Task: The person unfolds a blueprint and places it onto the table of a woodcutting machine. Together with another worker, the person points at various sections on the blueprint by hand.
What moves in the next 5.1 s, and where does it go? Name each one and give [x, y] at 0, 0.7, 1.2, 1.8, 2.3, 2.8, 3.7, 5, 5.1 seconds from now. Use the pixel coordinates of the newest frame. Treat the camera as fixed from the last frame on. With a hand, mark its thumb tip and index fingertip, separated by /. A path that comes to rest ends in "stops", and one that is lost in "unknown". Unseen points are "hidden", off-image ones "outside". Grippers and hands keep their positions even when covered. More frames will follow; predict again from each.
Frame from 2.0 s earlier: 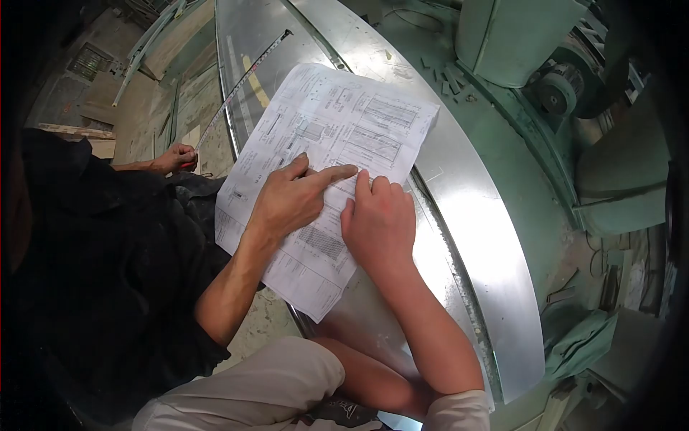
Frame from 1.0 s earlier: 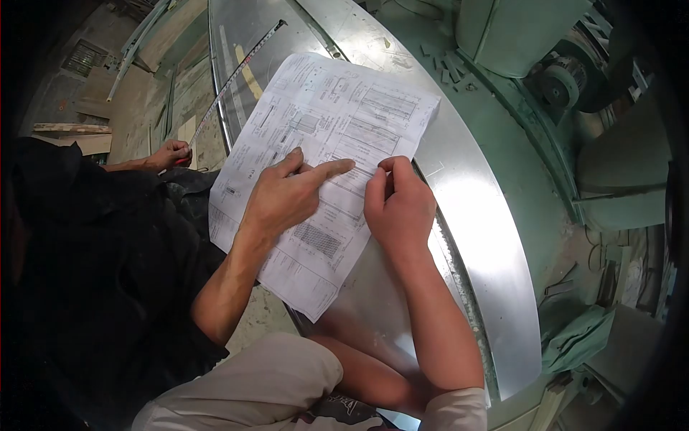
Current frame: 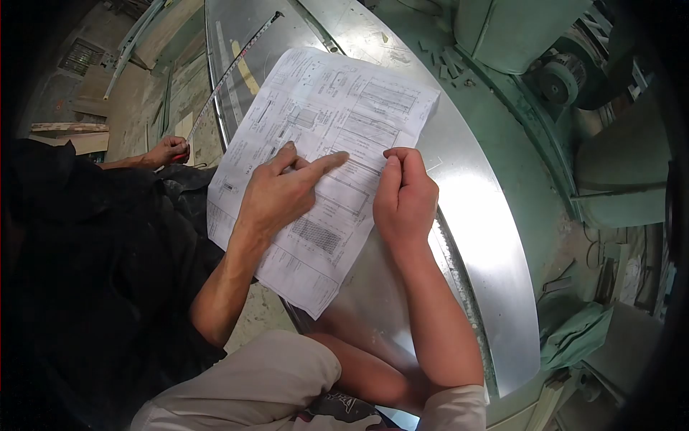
white paper blueprint: [314, 159] [316, 162] [311, 167] [302, 161] [273, 159] stops
left hand: [283, 141]/[325, 143] [376, 430]/[390, 427] [436, 429]/[441, 426] [379, 400]/[369, 400] [359, 339]/[344, 347] [349, 340]/[333, 350] [346, 345]/[330, 350] stops
right hand: [394, 159]/[388, 157] [397, 158]/[388, 156] [407, 159]/[395, 157] [438, 171]/[421, 170] [443, 178]/[422, 173] [410, 155]/[409, 149] [344, 161]/[363, 149] [346, 158]/[354, 138] [342, 146]/[362, 131]

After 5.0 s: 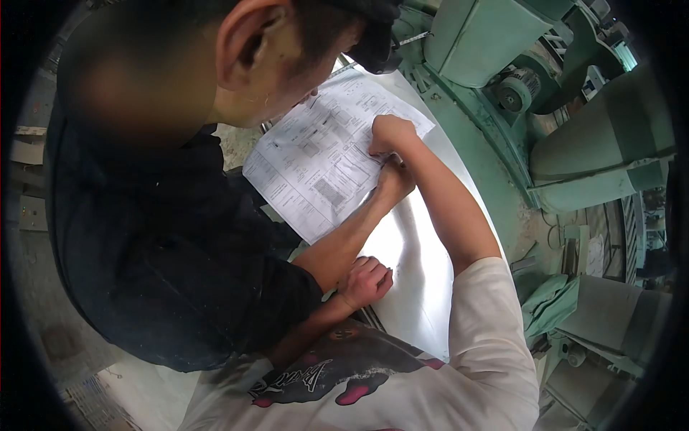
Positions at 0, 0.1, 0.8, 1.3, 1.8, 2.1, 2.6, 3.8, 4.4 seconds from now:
left hand: [390, 269]/[381, 276] [391, 271]/[381, 278] [390, 278]/[380, 284] [390, 277]/[380, 284] [389, 277]/[378, 283] [379, 283]/[369, 289] [369, 292]/[362, 297] [383, 291]/[375, 295] [383, 293]/[375, 297]
right hand: [380, 151]/[382, 140] [377, 144]/[386, 136] [430, 260]/[433, 271] [431, 258]/[434, 269] [429, 257]/[432, 268] [418, 265]/[421, 274] [403, 277]/[407, 288] [417, 276]/[421, 284] [420, 275]/[423, 284]

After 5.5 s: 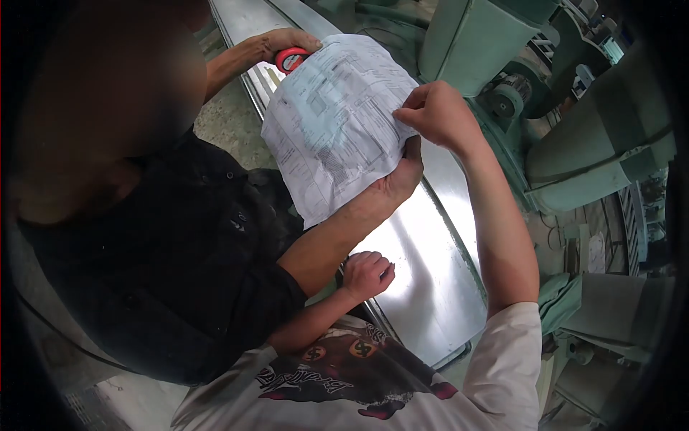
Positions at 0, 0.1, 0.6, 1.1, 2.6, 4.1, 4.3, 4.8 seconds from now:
left hand: [392, 264]/[383, 270] [393, 264]/[383, 269] [395, 257]/[386, 262] [396, 254]/[388, 260] [399, 259]/[391, 264] [392, 244]/[381, 250] stops
right hand: [401, 114]/[411, 111] [401, 112]/[411, 110] [398, 111]/[407, 109] [399, 116]/[406, 115] [402, 116]/[411, 116] [455, 225]/[453, 236] unknown

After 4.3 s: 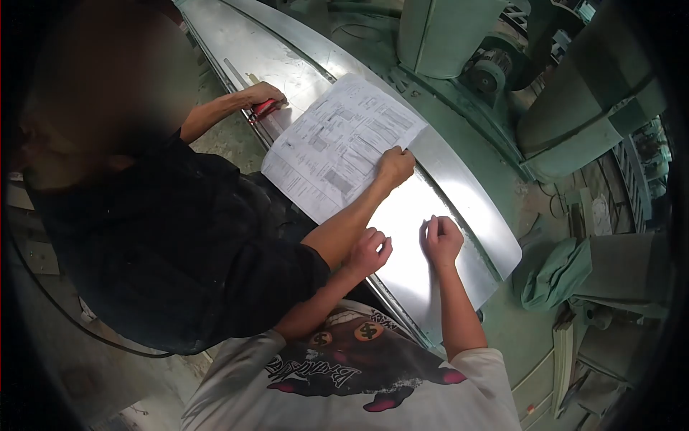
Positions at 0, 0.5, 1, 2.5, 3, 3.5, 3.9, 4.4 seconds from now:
left hand: [389, 239]/[382, 244] [388, 237]/[381, 244] [388, 236]/[380, 242] [389, 255]/[382, 259] stops

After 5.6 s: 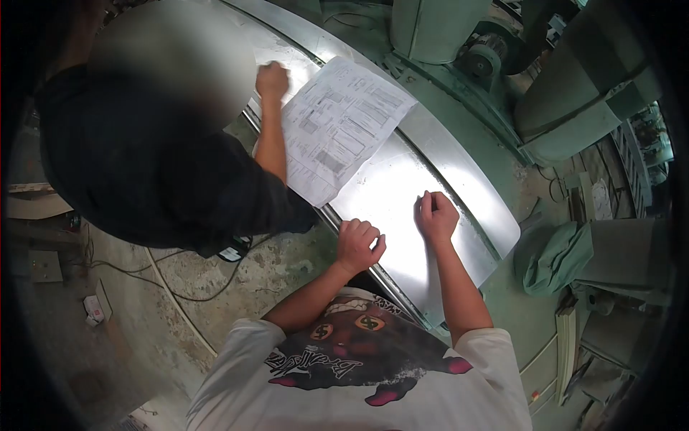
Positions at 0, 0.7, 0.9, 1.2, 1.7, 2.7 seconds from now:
left hand: [382, 236]/[376, 239] [305, 311]/[293, 301] [291, 358]/[280, 355] [324, 382]/[319, 379] [328, 359]/[318, 355] [282, 311]/[274, 307]
right hand: [426, 194]/[428, 201] [425, 202]/[427, 208] [425, 207]/[428, 212] [419, 211]/[424, 212] [420, 227]/[423, 216] [414, 217]/[419, 208]

